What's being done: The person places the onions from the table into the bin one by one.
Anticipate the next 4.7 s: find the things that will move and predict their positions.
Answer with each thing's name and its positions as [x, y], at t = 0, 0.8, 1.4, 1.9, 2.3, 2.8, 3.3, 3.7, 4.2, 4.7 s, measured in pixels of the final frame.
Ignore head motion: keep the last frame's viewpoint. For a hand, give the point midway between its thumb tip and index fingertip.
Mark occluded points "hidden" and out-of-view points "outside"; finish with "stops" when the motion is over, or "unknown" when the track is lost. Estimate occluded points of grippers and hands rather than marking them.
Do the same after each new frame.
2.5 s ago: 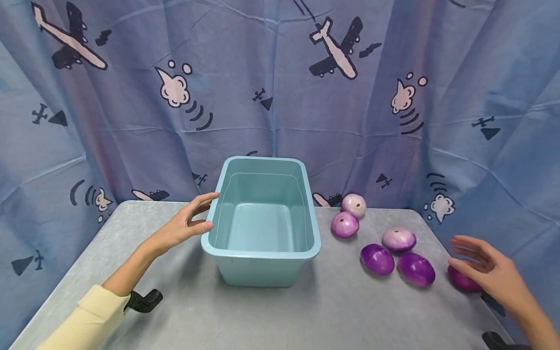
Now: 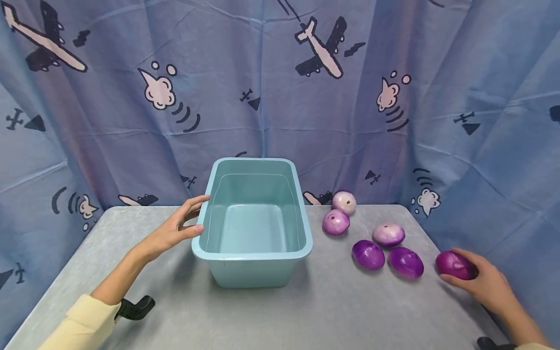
magenta onion: [456, 267] [454, 266] [447, 252] [430, 232] [411, 216] [391, 207] [365, 198] [344, 194] [317, 188] [281, 208]
right hand: [455, 261] [455, 261] [449, 247] [435, 227] [418, 213] [399, 205] [375, 198] [355, 192] [329, 185] [308, 189]

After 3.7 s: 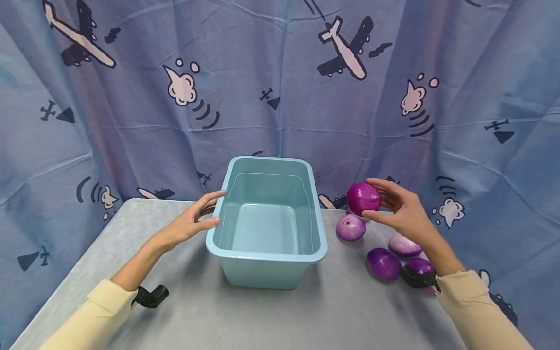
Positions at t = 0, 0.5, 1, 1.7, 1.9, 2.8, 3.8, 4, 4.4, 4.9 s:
magenta onion: [364, 199] [337, 192] [299, 210] [261, 252] stops
purple and white onion: [422, 271] [422, 271] [422, 271] [422, 271] [422, 271] [422, 271] [425, 273] [426, 271] [436, 261] [426, 242]
right hand: [374, 197] [348, 189] [325, 192] [369, 209] [385, 216] [439, 249] [428, 266] [429, 265] [440, 254] [431, 235]

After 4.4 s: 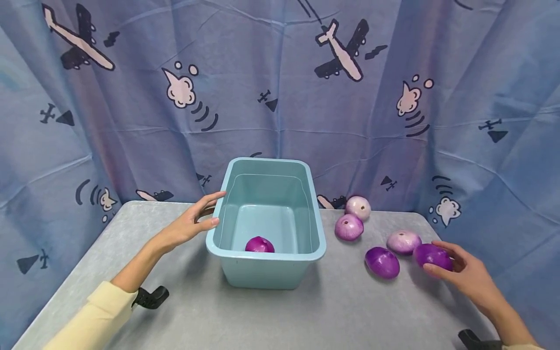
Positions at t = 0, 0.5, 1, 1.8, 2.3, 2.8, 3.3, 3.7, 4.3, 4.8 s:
purple and white onion: [433, 259] [423, 240] [390, 221] [363, 208] [346, 198] [324, 191] [302, 195] [285, 252] stops
right hand: [437, 252] [427, 234] [397, 218] [370, 204] [352, 194] [330, 188] [307, 192] [316, 194] [350, 210] [377, 218]

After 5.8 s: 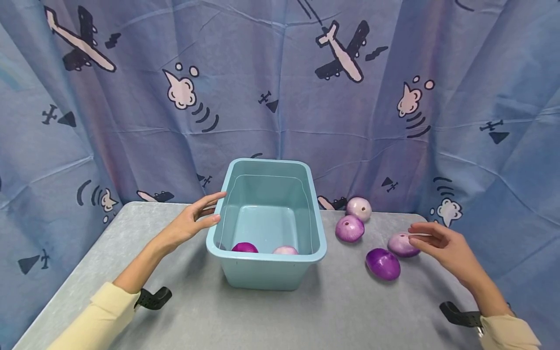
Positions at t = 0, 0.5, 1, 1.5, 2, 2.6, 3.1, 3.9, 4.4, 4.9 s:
purple and white onion: [404, 245] [404, 245] [404, 245] [406, 244] [406, 244] [409, 235] [396, 224] [374, 217] [359, 213] [346, 202]
right hand: [419, 235] [427, 237] [422, 237] [415, 239] [415, 237] [419, 229] [407, 220] [384, 213] [370, 209] [357, 197]

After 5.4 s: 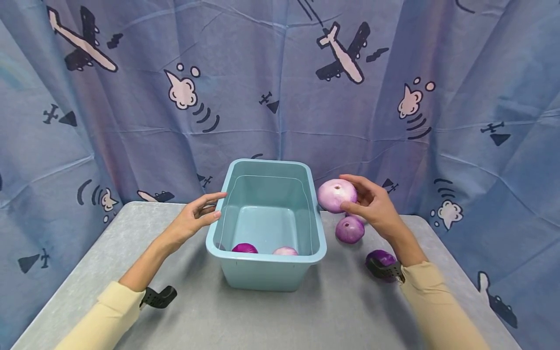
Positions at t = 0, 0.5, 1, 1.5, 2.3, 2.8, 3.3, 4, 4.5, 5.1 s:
purple and white onion: [337, 195] [320, 194] [301, 195] [277, 235] stops
right hand: [349, 192] [332, 190] [312, 192] [313, 193] [345, 206] [365, 215] [387, 227] [397, 246] [393, 257] [391, 259]

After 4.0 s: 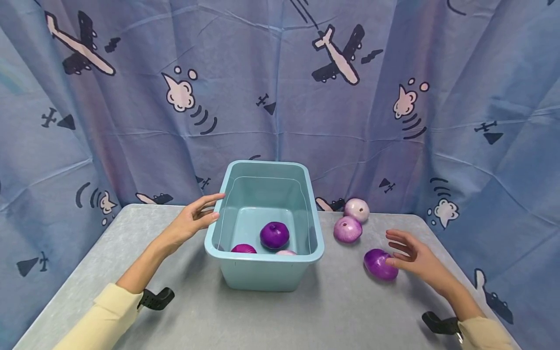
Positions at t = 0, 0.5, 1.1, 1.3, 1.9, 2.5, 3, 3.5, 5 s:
purple and white onion: [381, 264] [381, 264] [380, 264] [380, 262] [381, 252] [378, 242] [373, 233] [366, 229] [347, 207]
right hand: [394, 244] [391, 255] [388, 257] [388, 256] [390, 248] [387, 238] [383, 228] [377, 225] [359, 203]

